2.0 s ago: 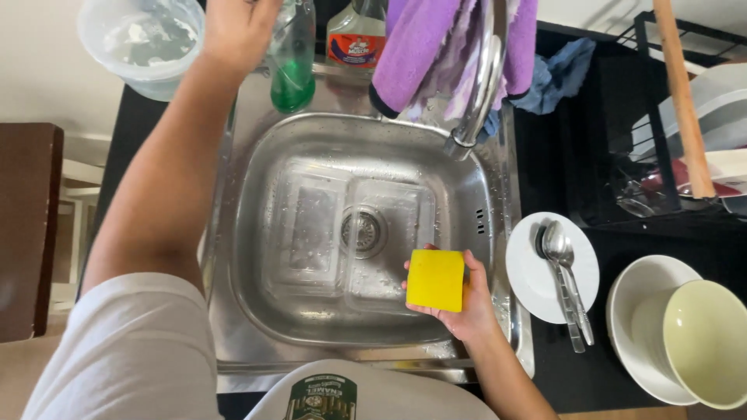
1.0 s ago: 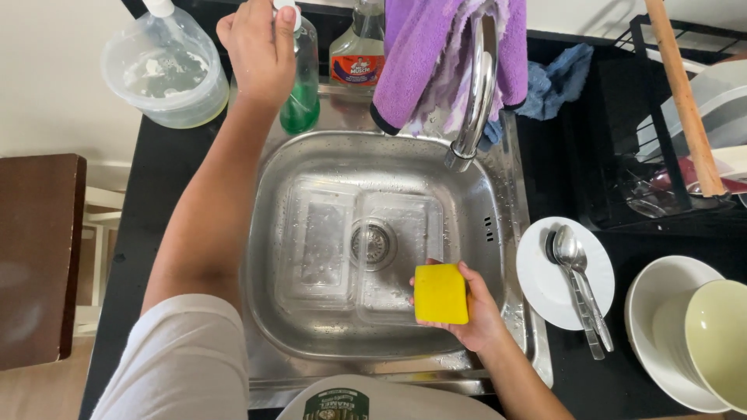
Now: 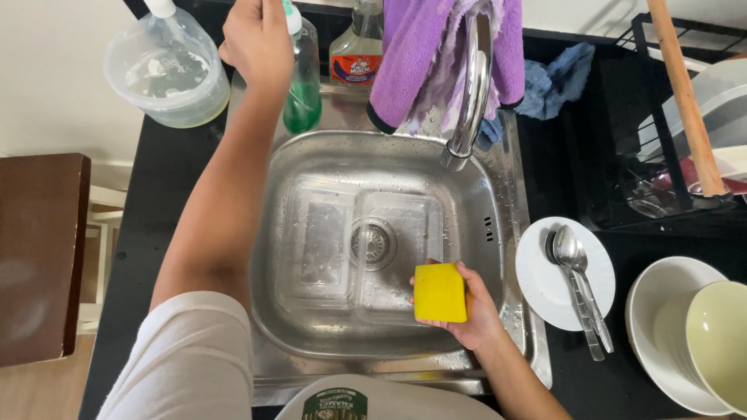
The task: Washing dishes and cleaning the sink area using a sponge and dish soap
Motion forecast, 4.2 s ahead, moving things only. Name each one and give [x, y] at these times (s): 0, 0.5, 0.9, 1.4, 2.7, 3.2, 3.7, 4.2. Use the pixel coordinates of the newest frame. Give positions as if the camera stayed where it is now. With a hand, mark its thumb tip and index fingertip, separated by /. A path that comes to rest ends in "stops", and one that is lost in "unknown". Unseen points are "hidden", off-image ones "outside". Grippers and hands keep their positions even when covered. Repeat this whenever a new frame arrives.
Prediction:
yellow and green sponge: [440, 293] [437, 291] [416, 258] [404, 254] [418, 231] [436, 230] [429, 218] [439, 190]
green dish soap bottle: [300, 72] [296, 71] [307, 165] [376, 225] [361, 189] [296, 103] [308, 128] [308, 128]
left hand: outside/[261, 35] [321, 90]/[275, 59] [324, 144]/[326, 143] [389, 173]/[398, 189] [343, 165]/[347, 139] [301, 75]/[266, 68] [297, 104]/[239, 74] [378, 128]/[394, 125]
right hand: [458, 264]/[425, 267] [457, 261]/[424, 264] [442, 226]/[391, 236] [436, 215]/[372, 227] [448, 197]/[387, 205] [463, 199]/[411, 205] [461, 190]/[407, 195] [472, 170]/[419, 173]

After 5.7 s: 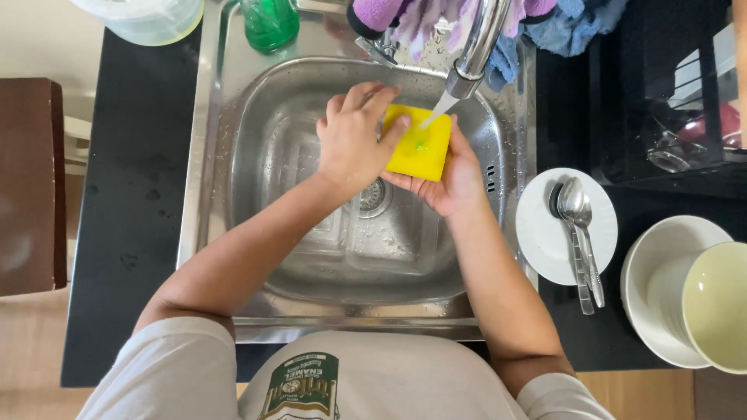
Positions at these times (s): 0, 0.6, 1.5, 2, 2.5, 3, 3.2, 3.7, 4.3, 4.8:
yellow and green sponge: [418, 144] [417, 146] [413, 124] [420, 130] [402, 131] [417, 134] [424, 115] [428, 111] [433, 121] [403, 152]
green dish soap bottle: [270, 19] [270, 19] [270, 19] [270, 19] hidden hidden hidden hidden [277, 31] [276, 111]
left hand: [409, 122]/[401, 92] [423, 133]/[369, 68] [368, 79]/[373, 67] [398, 80]/[363, 49] [401, 163]/[395, 168] [393, 173]/[404, 174] [389, 182]/[399, 182] [342, 137]/[343, 127] [300, 16]/[265, 1] [304, 92]/[295, 78]
right hand: [454, 116]/[408, 121] [446, 121]/[407, 121] [422, 89]/[394, 97] [417, 85]/[410, 116] [391, 129]/[391, 117] [409, 130]/[426, 103] [421, 94]/[441, 96] [424, 100]/[424, 105] [427, 116]/[424, 129] [428, 120]/[383, 128]

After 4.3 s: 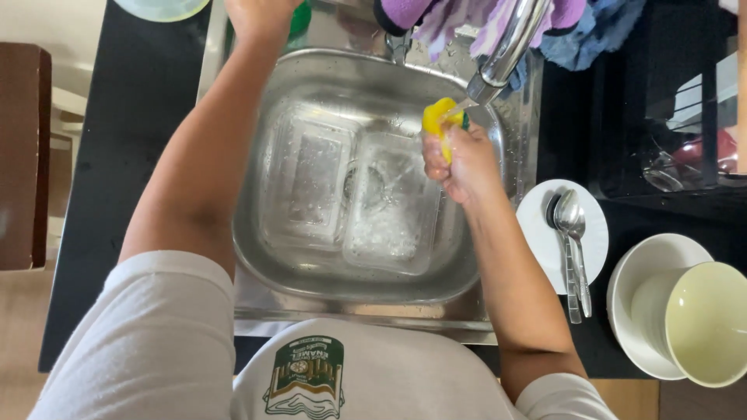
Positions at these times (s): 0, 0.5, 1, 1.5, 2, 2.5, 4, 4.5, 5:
yellow and green sponge: [442, 123] [409, 151] [397, 175] [397, 190] [399, 189] [399, 189] [445, 160] [462, 167] [442, 167]
green dish soap bottle: [294, 18] [300, 99] [324, 105] [357, 118] [361, 112] [359, 106] [262, 31] stops
left hand: [313, 4]/outside [316, 83]/[310, 68] [350, 89]/[348, 93] [355, 80]/[367, 103] [368, 74]/[371, 90] [366, 75]/[363, 85] [309, 41]/[253, 15] [419, 51]/[405, 30] [438, 88]/[395, 54]
right hand: [436, 117]/[433, 130] [437, 121]/[390, 125] [424, 140]/[372, 148] [418, 152]/[368, 157] [421, 145]/[367, 157] [420, 141]/[364, 153] [449, 134]/[442, 136] [459, 151]/[447, 153] [434, 169]/[429, 152]

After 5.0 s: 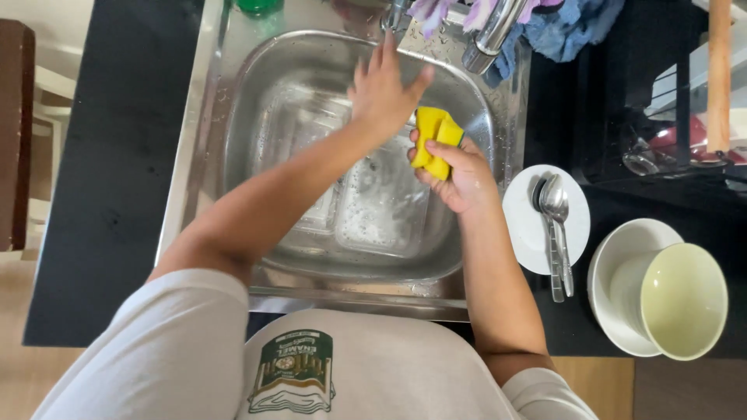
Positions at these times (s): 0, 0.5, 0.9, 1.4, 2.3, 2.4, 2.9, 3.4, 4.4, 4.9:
yellow and green sponge: [435, 142] [380, 173] [367, 181] [364, 191] [359, 208] [365, 204] [395, 115] [346, 201] [473, 153] [402, 182]
clear plastic container: [383, 192] [383, 192] [383, 192] [387, 184] [380, 127] [375, 125] [382, 160] [384, 105] [430, 134] [392, 169]
clear plastic lid: [303, 169] [303, 169] [303, 169] [303, 169] [303, 169] [303, 169] [303, 169] [303, 169] [328, 155] [293, 132]
left hand: [432, 67]/[391, 34] [368, 245]/[360, 229] [354, 260]/[346, 237] [354, 191]/[344, 179] [348, 156]/[349, 114] [348, 155]/[355, 108] [361, 175]/[378, 126] [364, 119]/[358, 76] [307, 169]/[275, 137] [262, 132]/[264, 129]
right hand: [428, 144]/[423, 128] [363, 181]/[381, 160] [373, 193]/[377, 187] [367, 201]/[368, 168] [362, 212]/[353, 198] [371, 209]/[358, 196] [401, 119]/[398, 107] [341, 190]/[330, 163] [457, 143]/[469, 141] [382, 190]/[390, 177]

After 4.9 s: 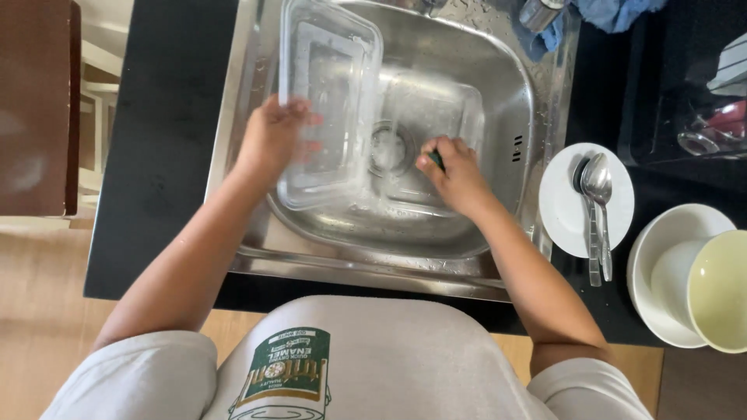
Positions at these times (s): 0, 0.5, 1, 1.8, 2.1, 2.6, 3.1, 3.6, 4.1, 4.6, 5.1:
yellow and green sponge: [437, 159] [416, 58] [444, 57] [357, 141] [448, 94] [417, 54] [410, 70] [435, 114] [415, 87] [384, 131] [444, 83]
clear plastic container: [427, 145] [449, 145] stops
clear plastic lid: [329, 105] [413, 141] [432, 136] [386, 78] [392, 95] [423, 141] [410, 120] [414, 142] [441, 148] [423, 125] [424, 152]
left hand: [299, 105]/[300, 102] [391, 133]/[380, 98] [393, 140]/[394, 99] [340, 86]/[344, 61] [351, 105]/[351, 79] [378, 131]/[380, 107] [368, 114]/[372, 92] [364, 131]/[372, 112] [397, 137]/[401, 117] [368, 116]/[373, 99] [371, 133]/[382, 117]
right hand: [415, 167]/[424, 154] [412, 57]/[421, 40] [439, 34]/[437, 59] [364, 152]/[358, 111] [428, 109]/[436, 76] [422, 42]/[419, 66] [400, 97]/[415, 56] [444, 99]/[445, 91] [437, 42]/[443, 65] [385, 86]/[398, 112] [461, 48]/[467, 53]

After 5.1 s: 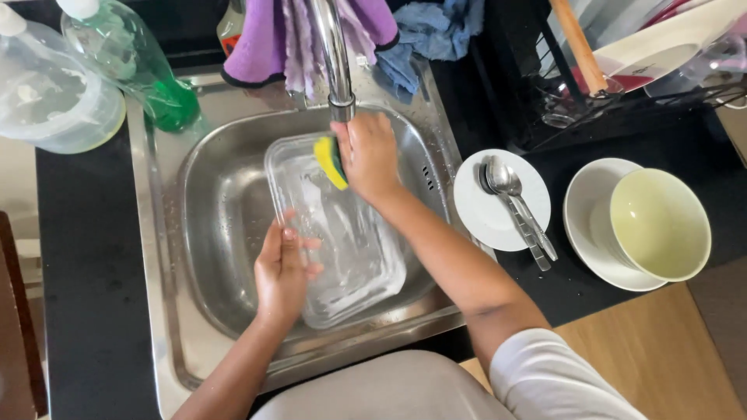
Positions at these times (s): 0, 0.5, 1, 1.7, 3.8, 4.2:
yellow and green sponge: [331, 161] [275, 167] [332, 124] hidden [380, 215] [356, 218]
green dish soap bottle: [138, 64] [138, 64] [138, 64] [138, 64] [184, 102] [218, 160]
clear plastic lid: [334, 228] [321, 216] [308, 214] [337, 224] [271, 229] [271, 229]
left hand: [283, 229]/[290, 211] [265, 228]/[272, 211] [262, 223]/[270, 203] [292, 230]/[295, 214] [213, 73]/[181, 76] [291, 148]/[286, 155]
right hand: [330, 131]/[339, 131] [272, 189]/[280, 132] [315, 133]/[327, 104] [293, 155]/[314, 170] [398, 192]/[358, 201] [376, 195]/[338, 207]

